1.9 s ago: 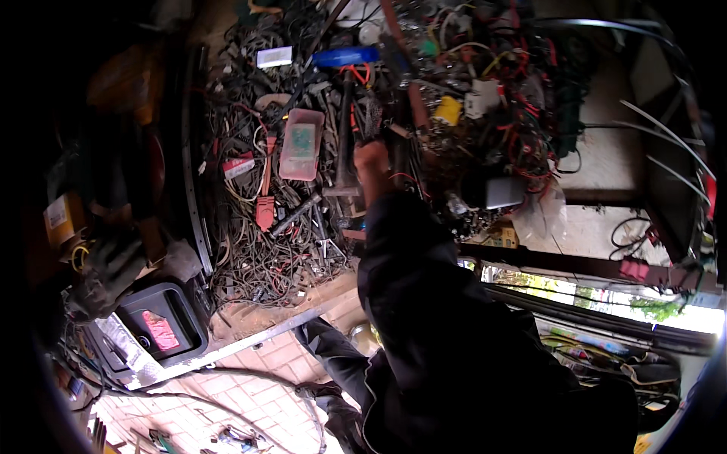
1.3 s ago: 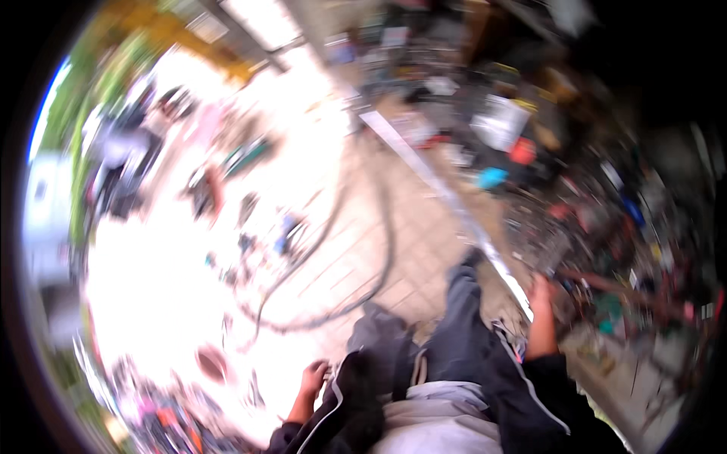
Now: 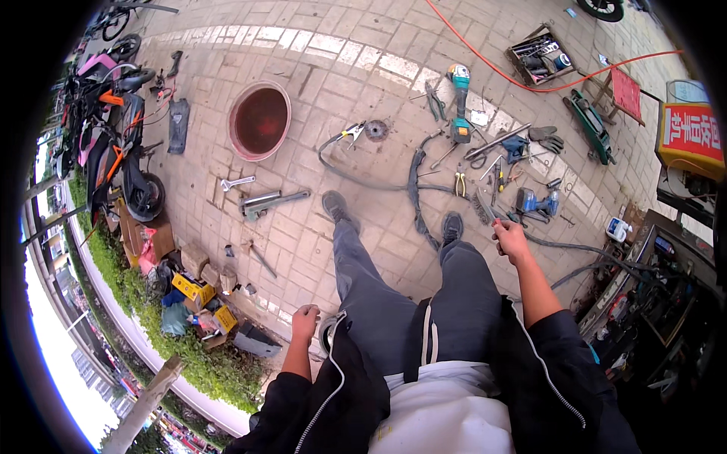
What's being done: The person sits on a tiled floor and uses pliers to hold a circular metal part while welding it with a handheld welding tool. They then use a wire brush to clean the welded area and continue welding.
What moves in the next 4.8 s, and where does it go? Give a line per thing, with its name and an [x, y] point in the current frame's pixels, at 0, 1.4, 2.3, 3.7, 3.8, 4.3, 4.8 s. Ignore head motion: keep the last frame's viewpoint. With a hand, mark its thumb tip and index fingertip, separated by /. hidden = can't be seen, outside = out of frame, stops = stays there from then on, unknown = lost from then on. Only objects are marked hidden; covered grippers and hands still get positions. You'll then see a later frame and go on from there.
wire brush with red handle: [486, 211] [417, 162] [392, 153] [392, 151] [392, 151] [394, 149] [388, 137]
dark green-handled pliers: [435, 100] [402, 89] [364, 146] [372, 128] stops
left hand: [316, 305]/[317, 305] [393, 91]/[391, 80] [357, 148]/[357, 143] [370, 132]/[356, 130] [370, 130]/[355, 130] [371, 118]/[373, 115] [379, 118]/[377, 119]
right hand: [496, 225]/[494, 228] [417, 180]/[419, 175] [390, 167]/[388, 166] [390, 166]/[387, 165] [390, 166]/[387, 165] [390, 164]/[394, 160] [386, 153]/[391, 144]

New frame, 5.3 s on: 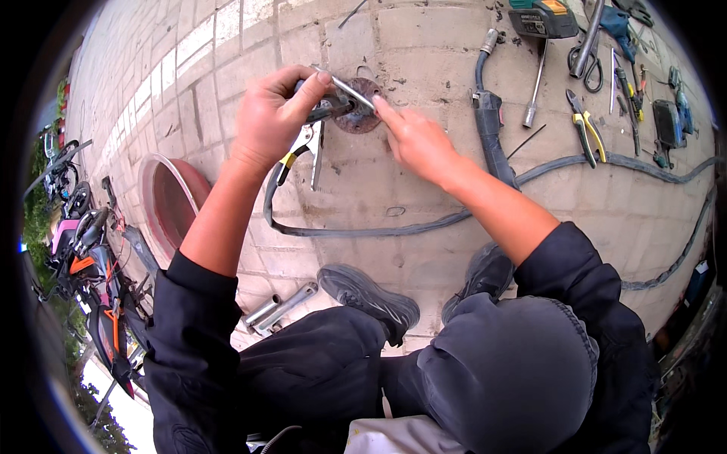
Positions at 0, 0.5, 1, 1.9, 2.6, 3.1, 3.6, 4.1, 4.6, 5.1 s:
wire brush with red handle: [357, 96] [392, 127] [406, 119] [380, 131] [383, 137] [390, 110] [399, 89] [449, 50] [388, 149] [405, 125]
dark green-handled pliers: [324, 108] [332, 109] [313, 99] [314, 100] [313, 98] [311, 97] [311, 98] [310, 99] [319, 92] [314, 91]
rusty circular metal flange: [358, 107] [359, 107] [354, 100] [353, 103] [352, 101] [348, 101] [349, 102] [347, 102] [354, 93] [353, 93]
welding ground clamp with yellow tape and cable: [307, 141] [307, 141] [312, 145] [312, 148] [318, 148] [307, 146] [306, 146] [306, 147] [338, 146] [330, 145]
left hand: [325, 77]/[328, 86] [330, 84]/[330, 91] [276, 64]/[295, 64] [255, 68]/[291, 61] [252, 65]/[287, 58] [261, 60]/[297, 60] [255, 63]/[289, 64] [255, 61]/[290, 60] [242, 62]/[280, 50] [249, 58]/[286, 56]
right hand: [403, 140]/[386, 106] [426, 174]/[412, 136] [426, 157]/[424, 143] [398, 162]/[396, 141] [410, 177]/[407, 158] [441, 107]/[434, 99] [448, 96]/[438, 87] [484, 72]/[481, 65] [419, 181]/[417, 163] [448, 161]/[440, 145]

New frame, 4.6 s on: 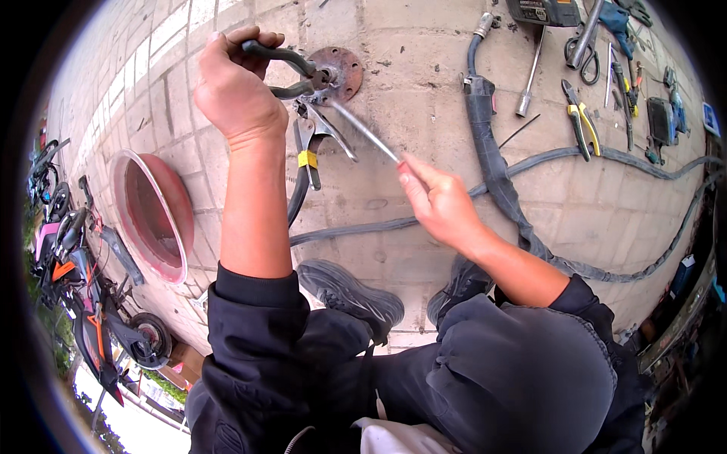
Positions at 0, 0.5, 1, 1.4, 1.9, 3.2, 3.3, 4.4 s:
wire brush with red handle: [370, 136] [389, 111] [386, 86] [345, 97] [372, 87] [364, 96] [338, 85] [349, 101]
dark green-handled pliers: [295, 74] [289, 73] [289, 83] [293, 82] [289, 79] [296, 97] [298, 93] [295, 116]
rusty circular metal flange: [334, 75] [332, 76] [327, 87] [332, 82] [332, 81] [327, 97] [329, 95] [323, 99]
welding ground clamp with yellow tape and cable: [316, 133] [306, 133] [278, 134] [276, 131] [272, 124] [259, 132] [263, 132] [274, 100]
left hand: [211, 42]/[254, 29] [219, 38]/[260, 35] [233, 42]/[271, 48] [233, 45]/[271, 52] [234, 41]/[266, 55] [294, 94]/[298, 104] [294, 98]/[296, 106] [296, 122]/[272, 109]
right hand: [404, 170]/[402, 151] [436, 149]/[427, 133] [420, 96]/[413, 87] [394, 95]/[389, 91] [419, 86]/[413, 79] [402, 106]/[396, 110] [386, 97]/[382, 98] [397, 114]/[395, 111]

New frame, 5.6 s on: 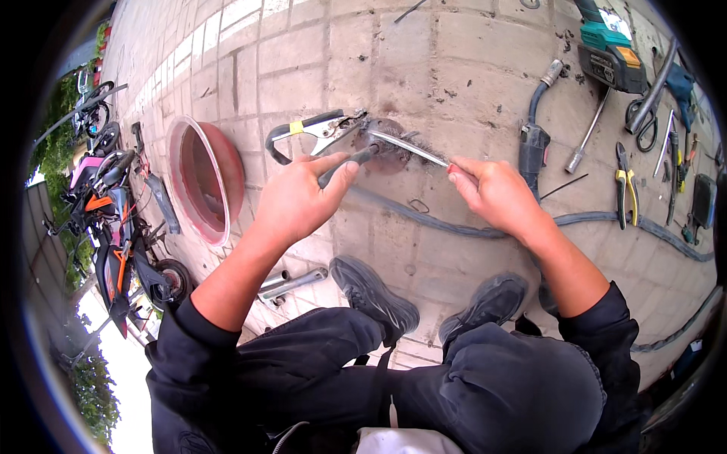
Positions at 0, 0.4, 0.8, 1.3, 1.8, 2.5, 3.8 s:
wire brush with red handle: [416, 150] [389, 134] [371, 135] [409, 135] [383, 139] [422, 158] [379, 137]
welding ground clamp with yellow tape and cable: [326, 131] [323, 129] [318, 129] [319, 130] [320, 133] [313, 140] [312, 147]
left hand: [342, 175]/[341, 158] [354, 186]/[355, 172] [356, 191]/[341, 190] [360, 191]/[356, 178] [354, 186]/[352, 175] [348, 187]/[348, 173] [346, 174]/[341, 165]
right hand: [456, 178]/[455, 168] [432, 137]/[433, 134] [418, 133]/[421, 133] [451, 136]/[454, 137] [430, 148]/[432, 146] [464, 178]/[466, 174] [417, 170]/[422, 169]

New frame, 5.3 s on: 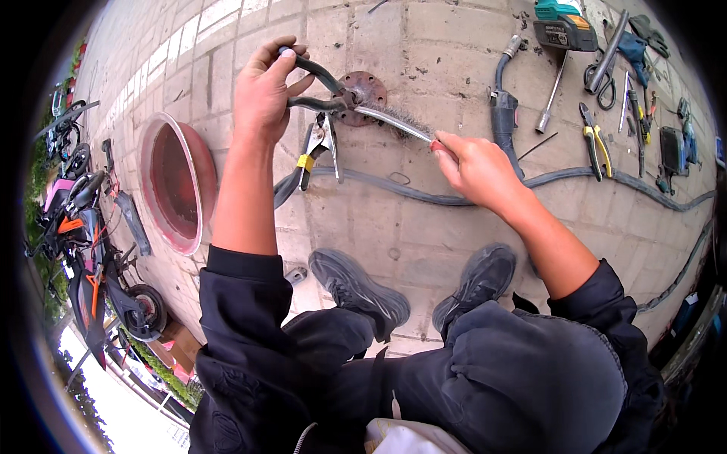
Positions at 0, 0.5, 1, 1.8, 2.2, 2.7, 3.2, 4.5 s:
wire brush with red handle: [402, 125] [379, 129] [400, 91] [391, 115] [395, 122] [387, 122] [371, 117] [398, 97]
dark green-handled pliers: [318, 90] [327, 94] [323, 71] [338, 66] [328, 84] [310, 86] [314, 84] [320, 83]
rusty circular metal flange: [359, 99] [360, 94] [360, 96] [359, 94] [358, 94] [342, 88] [346, 86] [351, 86]
welding ground clamp with yellow tape and cable: [319, 140] [325, 136] [324, 139] [319, 135] [325, 142] [318, 136] [330, 133] [333, 132]
left hand: [295, 53]/[299, 41] [254, 49]/[276, 57] [288, 73]/[285, 64] [337, 74]/[329, 12] [329, 89]/[325, 47] [303, 87]/[298, 57] [308, 81]/[292, 55] [299, 88]/[295, 59]
right hand: [442, 154]/[443, 149] [420, 156]/[425, 154] [442, 119]/[448, 123] [439, 135]/[438, 130] [441, 144]/[440, 131] [432, 148]/[426, 132] [411, 132]/[409, 122] [436, 106]/[432, 99]

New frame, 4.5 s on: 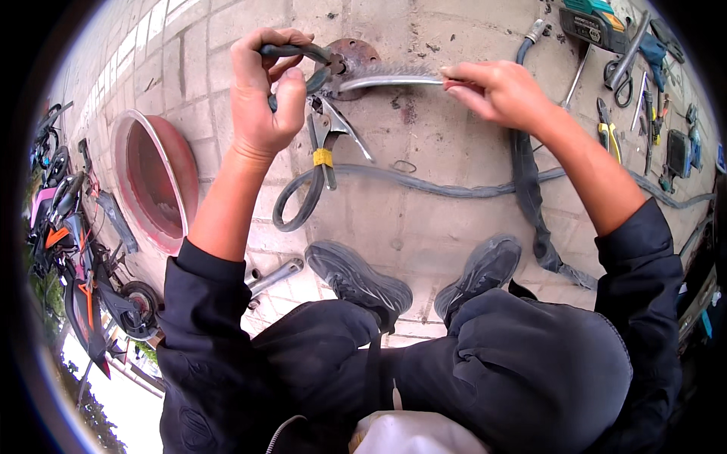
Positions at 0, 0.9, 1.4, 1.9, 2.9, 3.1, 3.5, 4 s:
wire brush with red handle: [400, 78] [417, 27] [391, 75] [389, 81] [383, 100] [354, 64] [373, 75] [370, 76]
welding ground clamp with yellow tape and cable: [328, 127] [319, 124] [324, 124] [344, 125] [348, 127] stops
left hand: [284, 74]/[277, 38] [286, 73]/[277, 34] [281, 72]/[270, 34] [283, 73]/[266, 40] stops
right hand: [445, 91]/[440, 81] [466, 48]/[455, 35] [451, 63]/[444, 49] [421, 108]/[412, 102] [410, 124]/[402, 115] [390, 102]/[386, 91] [400, 107]/[393, 98] [400, 111]/[394, 107]

